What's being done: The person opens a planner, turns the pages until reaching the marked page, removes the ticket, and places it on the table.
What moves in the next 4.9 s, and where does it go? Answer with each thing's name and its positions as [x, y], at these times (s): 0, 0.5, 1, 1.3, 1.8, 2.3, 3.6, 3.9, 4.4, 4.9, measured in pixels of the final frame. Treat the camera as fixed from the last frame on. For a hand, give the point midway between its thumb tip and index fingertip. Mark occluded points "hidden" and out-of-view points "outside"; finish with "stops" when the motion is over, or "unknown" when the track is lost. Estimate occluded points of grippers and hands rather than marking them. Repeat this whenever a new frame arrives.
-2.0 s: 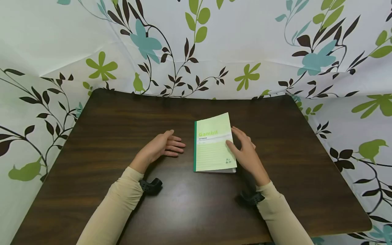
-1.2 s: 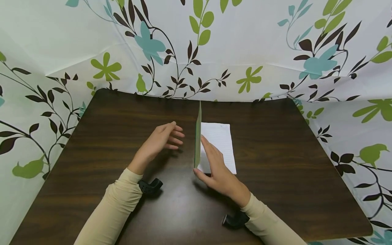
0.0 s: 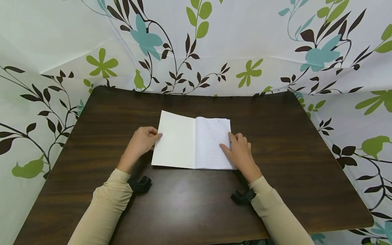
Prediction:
right hand: [224, 139] [226, 139] [225, 142] [227, 134] [226, 135] [220, 136] [205, 142] [198, 150] [183, 154] [177, 156]

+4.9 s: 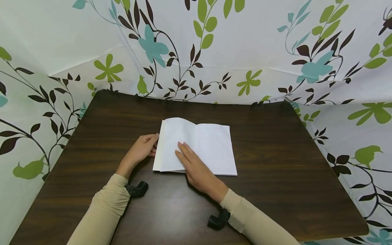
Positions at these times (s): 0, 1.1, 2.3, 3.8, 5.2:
right hand: [179, 159] [201, 148] [226, 144] [221, 137] [195, 160]

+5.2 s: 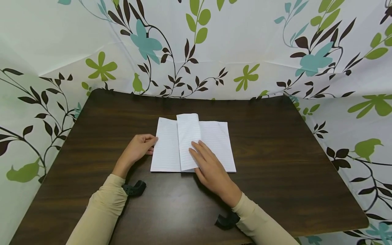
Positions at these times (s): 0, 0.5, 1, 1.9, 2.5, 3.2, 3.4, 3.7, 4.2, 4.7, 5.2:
right hand: [192, 159] [187, 159] [173, 166] [184, 154] [222, 139] [225, 139] [226, 138] [225, 139] [212, 141] [201, 152] [185, 167]

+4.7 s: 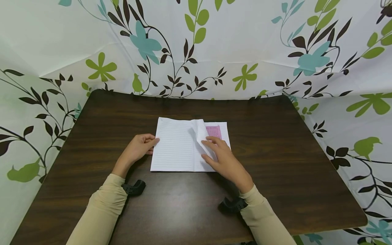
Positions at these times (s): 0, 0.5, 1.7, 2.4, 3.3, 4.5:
pink paper ticket: [214, 133] [214, 133] [214, 133] [214, 133] [213, 145] [210, 148]
right hand: [200, 151] [185, 167] [165, 168] [165, 166] [222, 141] [219, 142]

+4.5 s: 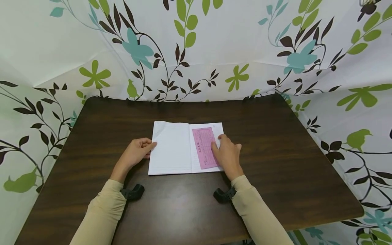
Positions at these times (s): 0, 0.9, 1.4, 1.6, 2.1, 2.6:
pink paper ticket: [205, 148] [210, 148] [241, 150] [248, 150] [243, 155] [252, 147]
right hand: [214, 142] [218, 143] [246, 143] [255, 144] [239, 135] [224, 137]

